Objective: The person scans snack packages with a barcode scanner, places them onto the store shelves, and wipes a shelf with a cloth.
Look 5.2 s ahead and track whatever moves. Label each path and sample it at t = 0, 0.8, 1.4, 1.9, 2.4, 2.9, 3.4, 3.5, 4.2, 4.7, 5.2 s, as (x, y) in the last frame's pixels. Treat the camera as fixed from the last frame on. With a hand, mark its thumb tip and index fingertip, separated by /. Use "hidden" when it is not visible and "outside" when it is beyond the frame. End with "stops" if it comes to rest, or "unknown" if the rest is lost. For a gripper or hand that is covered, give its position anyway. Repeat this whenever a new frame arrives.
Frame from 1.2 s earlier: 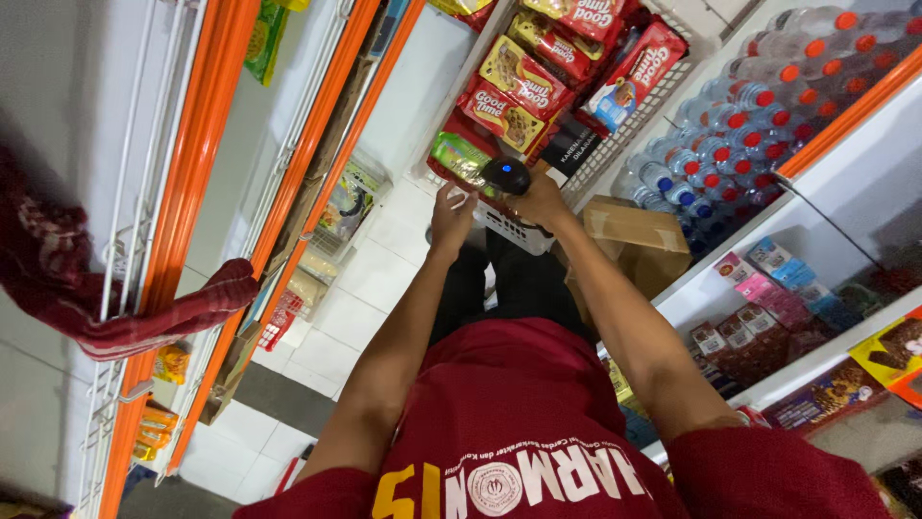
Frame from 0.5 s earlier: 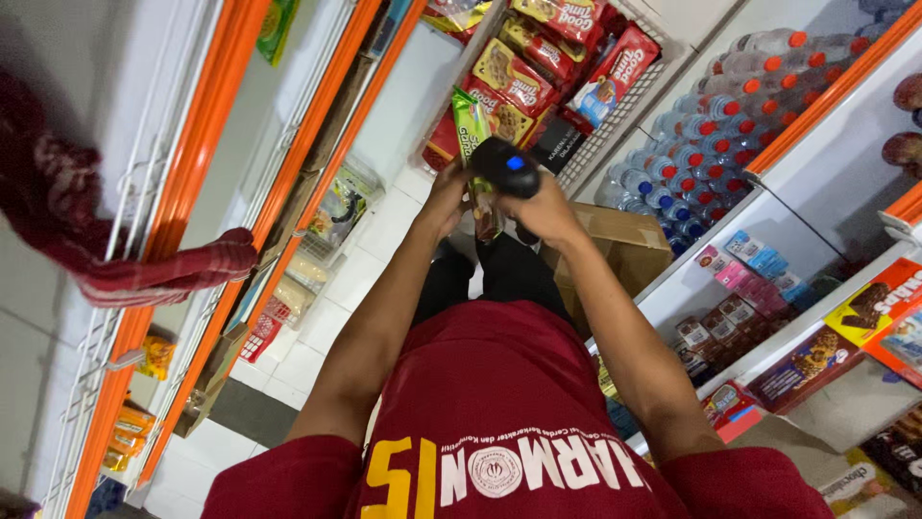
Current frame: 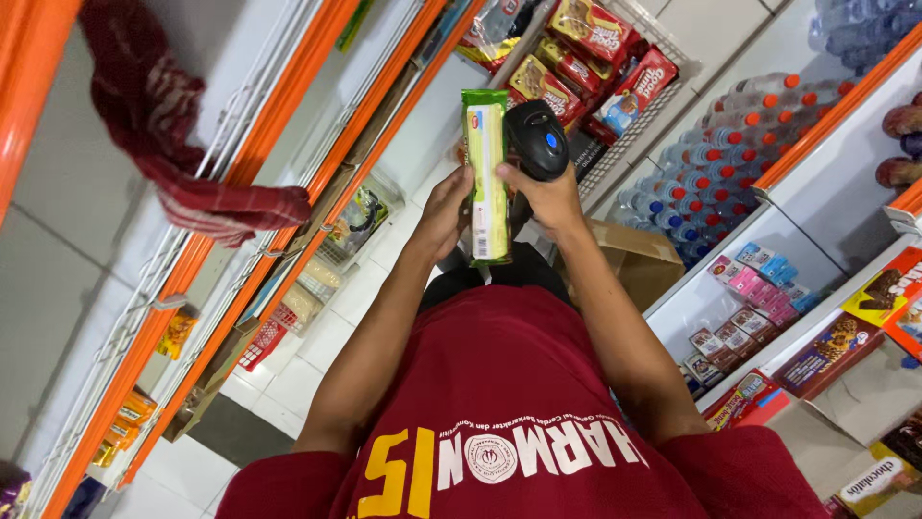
black handheld barcode scanner: (537, 140) (540, 176) (361, 319) (275, 321) outside outside outside outside outside outside (278, 199)
green Sari Gandum biscuit pack: (487, 176) (366, 194) (230, 264) (126, 384) outside outside outside outside outside outside hidden
left hand: (470, 170)/(491, 166) (377, 211)/(374, 195) (254, 280)/(243, 262) (161, 373)/(105, 370) outside outside outside outside outside outside (275, 220)/(250, 196)
right hand: (498, 171)/(508, 148) (498, 210)/(522, 179) (339, 348)/(345, 330) (257, 349)/(250, 317) outside outside outside outside outside outside (305, 234)/(279, 192)

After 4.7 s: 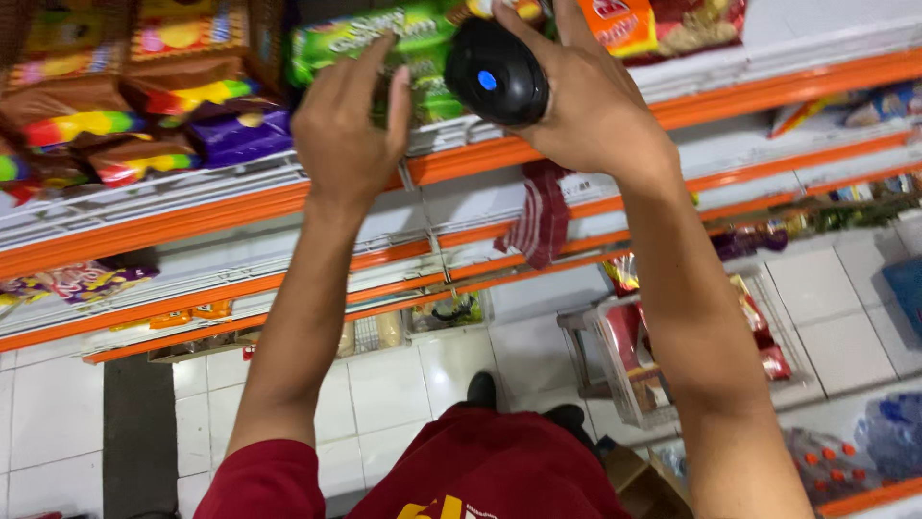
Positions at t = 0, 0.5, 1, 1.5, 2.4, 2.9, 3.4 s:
black handheld barcode scanner: (496, 74) (672, 247) (676, 355) (671, 322) (669, 356) (783, 371) (862, 333)
red Good Time cookie pack: (660, 314) (660, 314) (660, 314) (660, 314) (675, 336) (718, 331) (771, 296)
left hand: (402, 67)/(385, 33) (638, 255)/(645, 234) (603, 340)/(601, 306) (615, 351)/(617, 333) (651, 362)/(658, 353) (691, 306)/(692, 308) (765, 298)/(739, 239)
right hand: (501, 120)/(496, 7) (665, 276)/(681, 244) (663, 367)/(670, 361) (660, 330)/(673, 322) (655, 364)/(656, 359) (751, 365)/(764, 359) (805, 328)/(828, 318)

